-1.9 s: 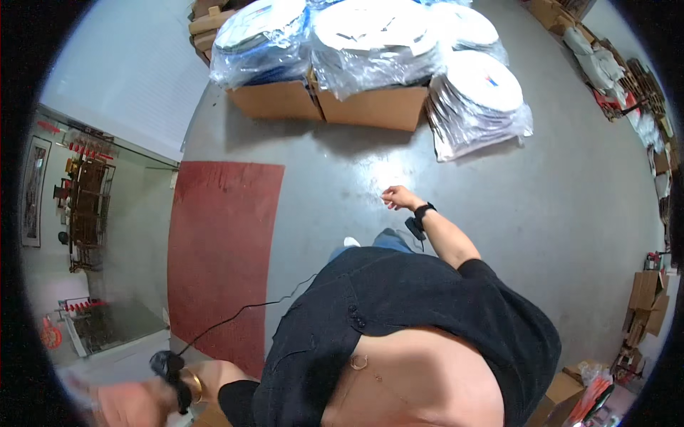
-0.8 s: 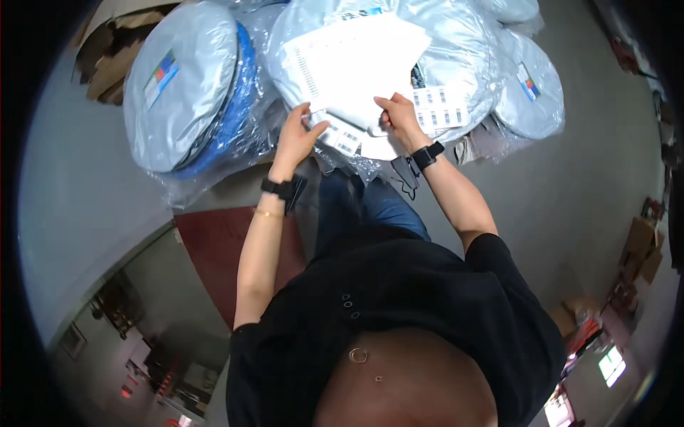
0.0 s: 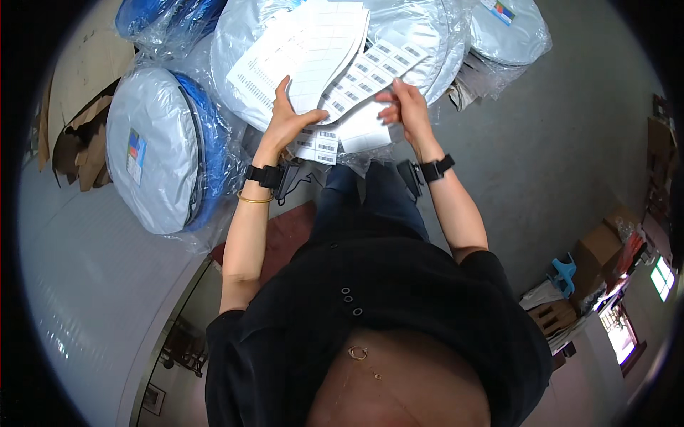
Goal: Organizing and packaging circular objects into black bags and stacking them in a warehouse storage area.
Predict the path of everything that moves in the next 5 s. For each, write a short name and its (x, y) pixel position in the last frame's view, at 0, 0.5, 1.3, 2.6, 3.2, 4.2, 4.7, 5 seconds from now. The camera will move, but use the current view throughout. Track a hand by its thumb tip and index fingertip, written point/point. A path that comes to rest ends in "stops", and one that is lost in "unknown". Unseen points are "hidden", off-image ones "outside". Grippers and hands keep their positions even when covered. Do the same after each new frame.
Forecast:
stack of white paper sheets: (326, 56) (317, 54) (320, 76) (298, 93) (306, 92) (331, 122) hidden hidden
barcode label sheet: (369, 77) (355, 69) hidden hidden hidden hidden hidden hidden
black marker pen: hidden hidden (374, 57) (374, 57) (372, 55) (428, 248) (457, 350) (465, 366)
left hand: (322, 112)/(287, 83) (316, 105)/(281, 80) (308, 121)/(289, 117) (313, 141)/(313, 130) (307, 127)/(306, 117) (407, 244)/(423, 230) (465, 348)/(469, 344) (476, 363)/(479, 360)
right hand: (399, 82)/(387, 89) (372, 58)/(364, 61) (346, 101)/(346, 97) (342, 102)/(349, 103) (368, 66)/(379, 61) (432, 264)/(432, 253) (465, 354)/(463, 352) (476, 370)/(471, 370)

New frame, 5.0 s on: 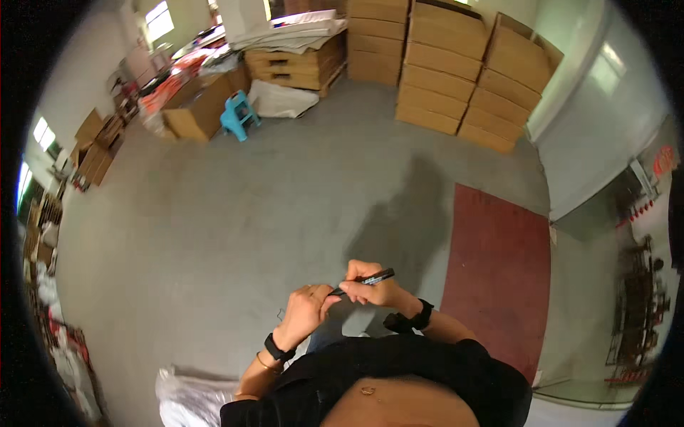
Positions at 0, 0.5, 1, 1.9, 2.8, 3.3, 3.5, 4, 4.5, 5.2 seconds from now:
black marker pen: (366, 281) (375, 144) (399, 77) (429, 44) (421, 40) (424, 41) (421, 42) (396, 33) (361, 41) (263, 122)
black marker cap: hidden hidden hidden (385, 34) (385, 54) (384, 56) (385, 54) (379, 36) hidden hidden
left hand: (337, 296)/(330, 291) (348, 142)/(344, 143) (378, 73)/(371, 73) (384, 32)/(382, 36) (385, 53)/(386, 55) (384, 55)/(385, 56) (385, 54)/(386, 55) (382, 37)/(380, 36) (358, 44)/(358, 45) (276, 118)/(279, 124)
right hand: (343, 283)/(354, 285) (355, 133)/(362, 137) (387, 66)/(391, 70) (424, 40)/(426, 39) (417, 37)/(420, 34) (419, 38)/(421, 36) (416, 38)/(418, 36) (394, 30)/(393, 29) (357, 35)/(359, 36) (274, 100)/(273, 104)

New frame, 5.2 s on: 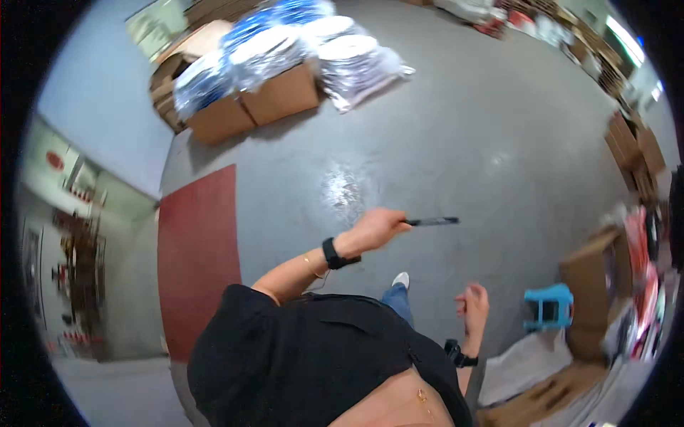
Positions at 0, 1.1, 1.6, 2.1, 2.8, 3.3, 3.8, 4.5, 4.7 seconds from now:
black marker pen: (430, 222) (251, 84) (269, 58) (268, 49) hidden hidden hidden hidden hidden
left hand: (407, 230)/(399, 227) (243, 91)/(245, 99) (264, 63)/(267, 66) (268, 51)/(270, 54) (343, 71)/(342, 74) (392, 59)/(393, 60) (510, 90)/(508, 90) (532, 125)/(528, 125) (548, 134)/(545, 135)
right hand: (470, 289)/(470, 286) (418, 184)/(418, 188) (354, 70)/(355, 73) (377, 114)/(378, 118) (375, 116)/(371, 118) (422, 150)/(419, 151) (430, 152)/(427, 152) (556, 224)/(553, 225) (565, 228)/(560, 229)

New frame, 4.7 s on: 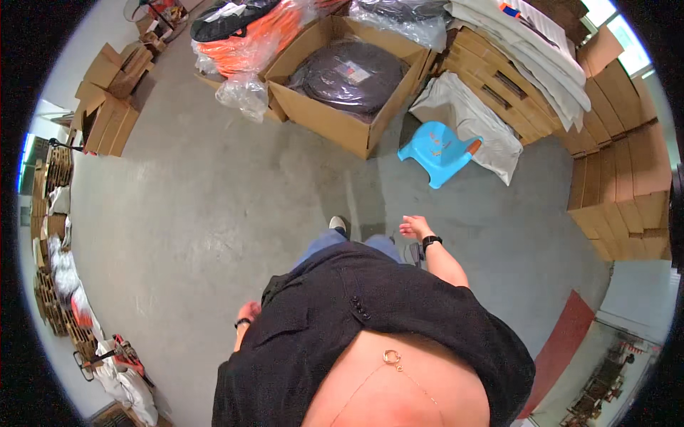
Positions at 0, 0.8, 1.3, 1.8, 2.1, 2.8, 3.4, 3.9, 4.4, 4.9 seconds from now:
round black bags in clear plastic: (347, 77) (347, 77) (361, 64) (363, 62) (357, 62) (359, 57) (357, 64) (361, 60) (352, 43) (360, 31)
left hand: (249, 296)/(255, 299) (261, 217)/(266, 225) (233, 198)/(236, 213) (223, 171)/(223, 186) (222, 174)/(223, 189) (230, 160)/(238, 171) (228, 166)/(224, 182) (235, 175)/(235, 189) (284, 111)/(285, 116) (316, 71)/(309, 78)
right hand: (403, 214)/(403, 217) (382, 96)/(392, 109) (375, 103)/(382, 116) (375, 96)/(379, 104) (370, 98)/(380, 103) (363, 82)/(370, 87) (368, 96)/(379, 99) (375, 88)/(382, 95) (369, 78)/(372, 80) (412, 70)/(416, 74)

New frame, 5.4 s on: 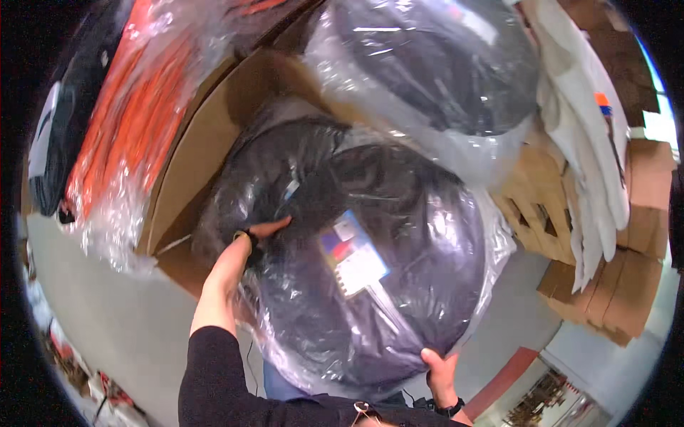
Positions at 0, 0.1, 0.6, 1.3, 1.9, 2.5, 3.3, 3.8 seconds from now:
round black bags in clear plastic: (369, 262) (377, 264) (410, 228) (471, 34) (468, 45) (456, 43) stops
left hand: (289, 216)/(294, 224) (291, 218)/(299, 230) (267, 245)/(287, 244) (385, 52)/outside outside (327, 180)/(287, 137) outside (225, 425)/(237, 421)
right hand: (429, 349)/(442, 325) (427, 362)/(440, 334) (506, 355)/(519, 315) (533, 105)/(527, 110) (542, 104)/(546, 101) (491, 104)/(506, 79) (300, 317)/(300, 299) (81, 232)/(65, 201)

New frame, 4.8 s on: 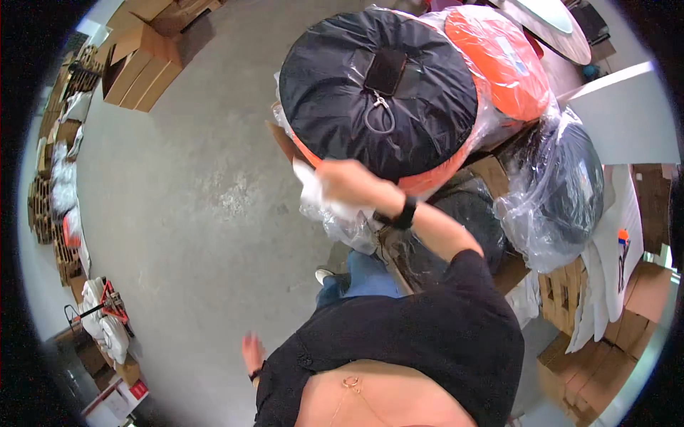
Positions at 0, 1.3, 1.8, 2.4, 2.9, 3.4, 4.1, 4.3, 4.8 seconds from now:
white tissue paper: (313, 186) (272, 265) (280, 220) (278, 206) hidden hidden hidden hidden hidden
smartphone with wrist loop: (385, 72) (385, 75) (328, 177) (298, 190) (265, 115) (271, 151) (247, 285) (248, 313) (221, 326)
round black fabric bag: (377, 94) (377, 94) (377, 94) (377, 94) (372, 95) (370, 142) (353, 189) (355, 199) (331, 195)
left hand: (258, 330)/(253, 325) (277, 252)/(279, 252) (294, 218)/(298, 219) (289, 205)/(303, 193) (257, 114)/(272, 118) (270, 158)/(281, 158) (263, 313)/(258, 278) (273, 338)/(261, 298) (253, 335)/(243, 291)
right hand: (325, 188)/(322, 180) (370, 95)/(401, 82) (331, 227)/(340, 173) (330, 212)/(336, 159) (454, 88)/(468, 92) (462, 192)/(457, 186) (461, 224)/(447, 214) (457, 219)/(444, 212) (446, 202)/(431, 194)

